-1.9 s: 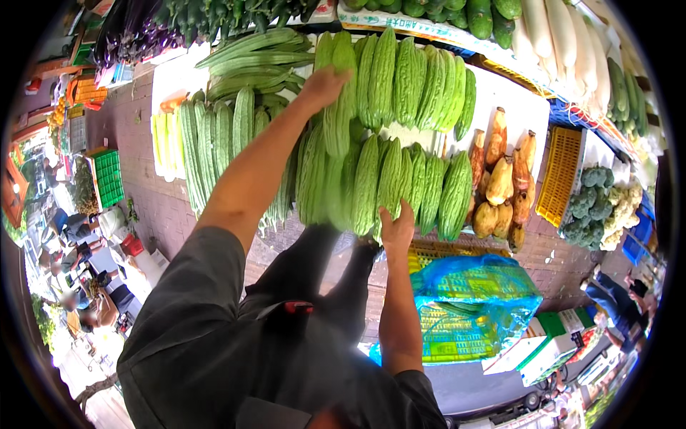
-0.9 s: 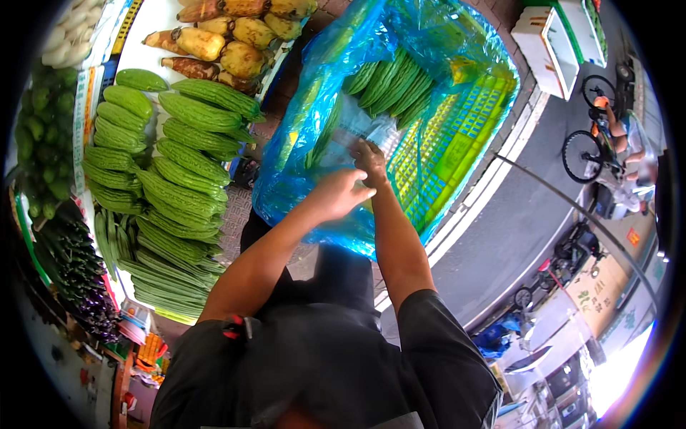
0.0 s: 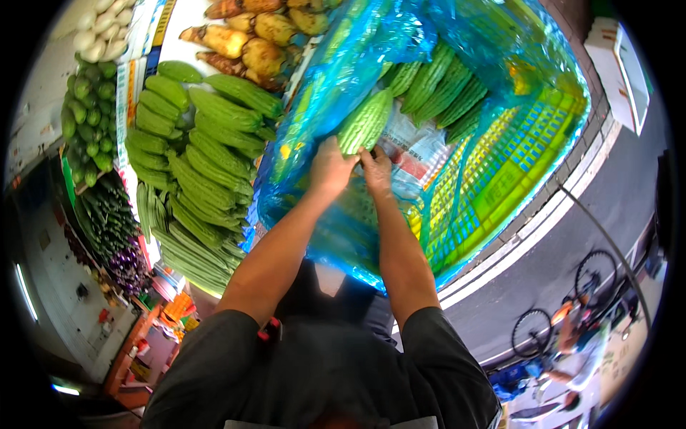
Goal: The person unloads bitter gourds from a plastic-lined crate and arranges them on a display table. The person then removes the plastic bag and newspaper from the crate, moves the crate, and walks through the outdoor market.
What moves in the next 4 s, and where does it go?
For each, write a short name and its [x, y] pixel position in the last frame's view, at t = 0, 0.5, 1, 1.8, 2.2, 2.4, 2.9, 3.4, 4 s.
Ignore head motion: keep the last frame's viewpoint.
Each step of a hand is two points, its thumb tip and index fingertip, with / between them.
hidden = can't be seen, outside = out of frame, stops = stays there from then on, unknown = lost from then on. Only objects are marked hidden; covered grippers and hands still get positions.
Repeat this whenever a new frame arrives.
green bitter gourd: [366, 121] [334, 132] [199, 199] hidden hidden hidden hidden hidden hidden
green bitter gourd: [358, 124] [338, 154] [211, 136] [200, 119] hidden hidden hidden hidden hidden
green bitter gourd: hidden hidden hidden hidden [347, 124] [347, 117] [363, 119] [433, 124] [220, 142]
green bitter gourd: hidden hidden hidden hidden [366, 123] [363, 124] [377, 130] [444, 152] [265, 158]
left hand: [358, 157]/[340, 143] [337, 216]/[305, 173] [214, 209]/[219, 216] [316, 223]/[322, 216] [349, 140]/[334, 123] [345, 145]/[326, 124] [364, 146]/[343, 121] [406, 170]/[389, 138] [211, 170]/[224, 166]
right hand: [362, 147]/[361, 147] [361, 182]/[396, 135] [224, 143]/[239, 119] [414, 153]/[415, 151] [354, 147]/[365, 146] [347, 141]/[366, 138] [360, 150]/[366, 144] [409, 175]/[425, 163] [266, 201]/[278, 152]

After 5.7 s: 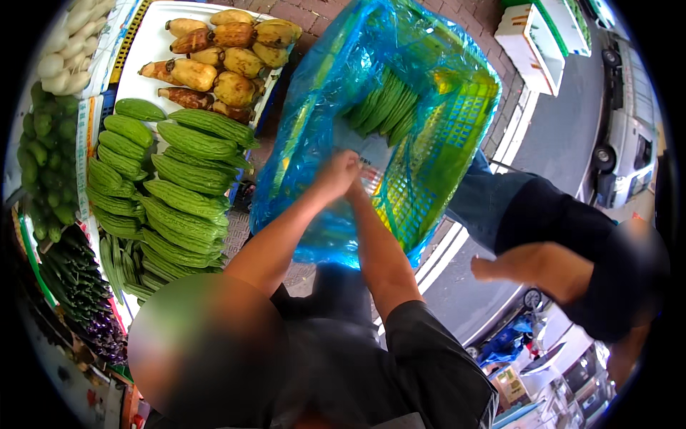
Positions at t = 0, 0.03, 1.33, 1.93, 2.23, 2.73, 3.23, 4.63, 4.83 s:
green bitter gourd: hidden hidden hidden [347, 114] [319, 183] [169, 294] [208, 330] [176, 249] [174, 253]
pair of green bitter gourds: hidden hidden [358, 99] [393, 125] [415, 176] [197, 236] [162, 231] [169, 207] [178, 207]
left hand: [361, 165]/[355, 159] [343, 159]/[337, 152] [332, 102]/[325, 110] [356, 127]/[349, 144] [315, 222]/[313, 224] [196, 319]/[202, 311] [225, 345]/[237, 326] [205, 267]/[212, 267] [201, 269]/[204, 272]
right hand: [339, 171]/[334, 163] [322, 178]/[318, 168] [349, 116]/[353, 113] [403, 161]/[395, 156] [440, 227]/[434, 208] [238, 251]/[239, 231] [173, 224]/[181, 218] [205, 237]/[203, 216] [217, 236]/[214, 208]

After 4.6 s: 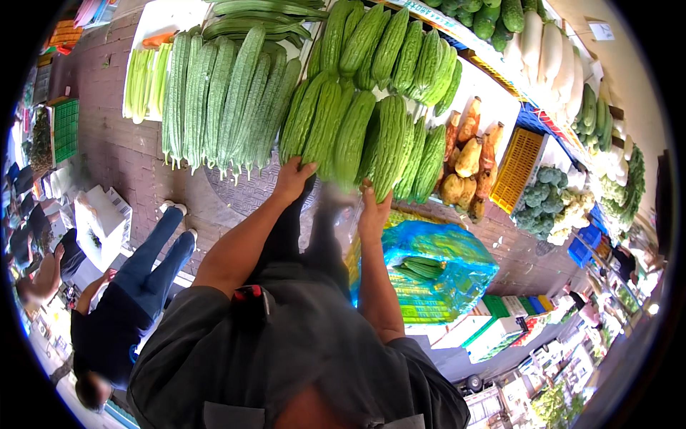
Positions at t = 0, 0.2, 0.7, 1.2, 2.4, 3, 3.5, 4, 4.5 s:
green bitter gourd: [322, 120] [320, 120] [353, 132] hidden hidden hidden hidden hidden hidden
pair of green bitter gourds: [390, 145] [378, 143] [373, 142] [382, 150] hidden hidden hidden hidden hidden
green bitter gourd: hidden hidden hidden hidden hidden hidden [409, 261] [424, 273] [428, 318]
left hand: [313, 165]/[302, 164] [315, 164]/[298, 156] [339, 130]/[320, 105] [372, 166]/[372, 134] [429, 165]/[406, 152] [443, 196]/[437, 178] [394, 256]/[392, 247] [412, 277]/[414, 267] [415, 309]/[432, 299]
right hand: [368, 188]/[378, 180] [356, 188]/[378, 183] [354, 178]/[374, 174] [379, 195]/[378, 191] [412, 248]/[418, 241] [400, 277]/[397, 273] [392, 253]/[390, 252] [410, 282]/[402, 277] [435, 340]/[432, 330]

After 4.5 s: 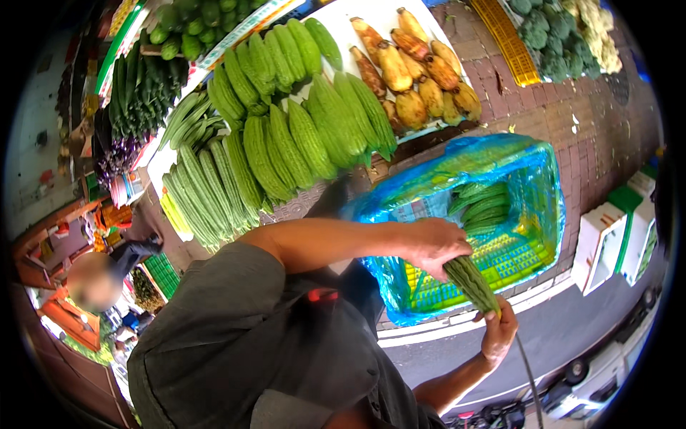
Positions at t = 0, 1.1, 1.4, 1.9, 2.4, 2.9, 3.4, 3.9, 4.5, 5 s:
long green bitter gourd: hidden [476, 194] [476, 194] [477, 193] [478, 197] [468, 205] [444, 206] [406, 243] [225, 168] [264, 197]
green bitter gourd: hidden hidden [483, 221] [481, 221] [488, 222] [474, 234] [448, 246] [403, 260] [309, 139] [288, 137]
left hand: [440, 276]/[464, 252] [377, 162]/[370, 147] [445, 221]/[440, 206] [465, 209]/[463, 199] [473, 213]/[472, 204] [457, 233]/[458, 226] [431, 235]/[430, 229] [352, 270]/[362, 249] [219, 215]/[218, 205] [229, 216]/[239, 197]
right hand: [492, 311]/[492, 296] [435, 246]/[436, 244] [460, 227]/[461, 233] [469, 226]/[466, 235] [480, 228]/[476, 227] [461, 245]/[463, 246] [435, 254]/[437, 260] [412, 268]/[419, 240] [315, 175]/[336, 163] [294, 212]/[290, 181]

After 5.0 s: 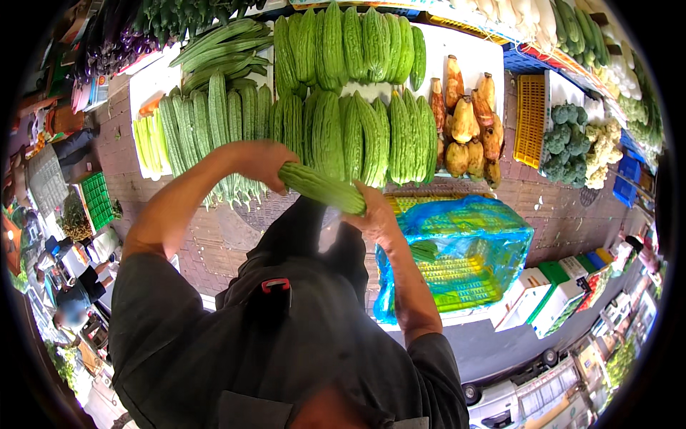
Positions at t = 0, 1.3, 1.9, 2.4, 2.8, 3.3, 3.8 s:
green bitter gourd: hidden [410, 248] [391, 243] [435, 269] [371, 144] [286, 46] [285, 48]
green bitter gourd: hidden [420, 246] [410, 245] [456, 296] [445, 207] [351, 69] [316, 40]
left hand: [280, 197]/[291, 176] [412, 260]/[404, 262] [398, 243]/[397, 245] [436, 279]/[427, 269] [377, 147]/[362, 137] [288, 48]/[271, 48] [290, 52]/[272, 52]
right hand: [348, 213]/[358, 183] [433, 246]/[435, 245] [415, 255]/[420, 257] [457, 320]/[449, 315] [456, 252]/[446, 236] [358, 105]/[364, 103] [329, 91]/[348, 77]

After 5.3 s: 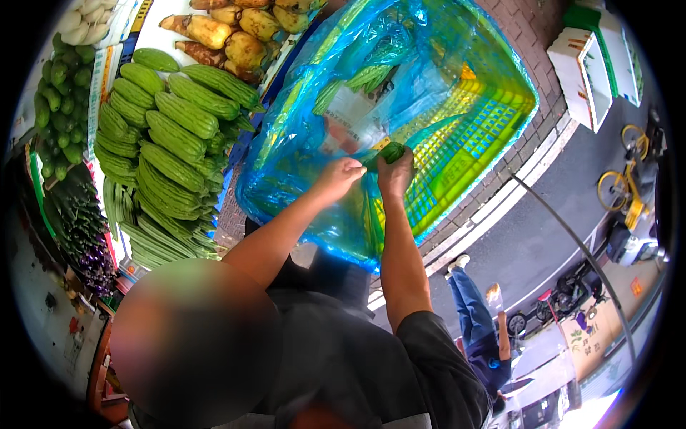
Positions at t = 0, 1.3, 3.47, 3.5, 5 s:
blue plastic liner bag: [381, 129] [280, 137] [386, 225] [366, 235] [375, 184]
green bitter gourd: [390, 153] [126, 180] hidden hidden hidden
left hand: [365, 171]/[361, 170] [119, 179]/[124, 164] [292, 273]/[302, 253] [270, 273]/[280, 252] [335, 126]/[327, 116]
right hand: [382, 159]/[406, 151] [280, 167]/[304, 127] [407, 258]/[395, 230] [419, 235]/[410, 201] [376, 171]/[380, 170]

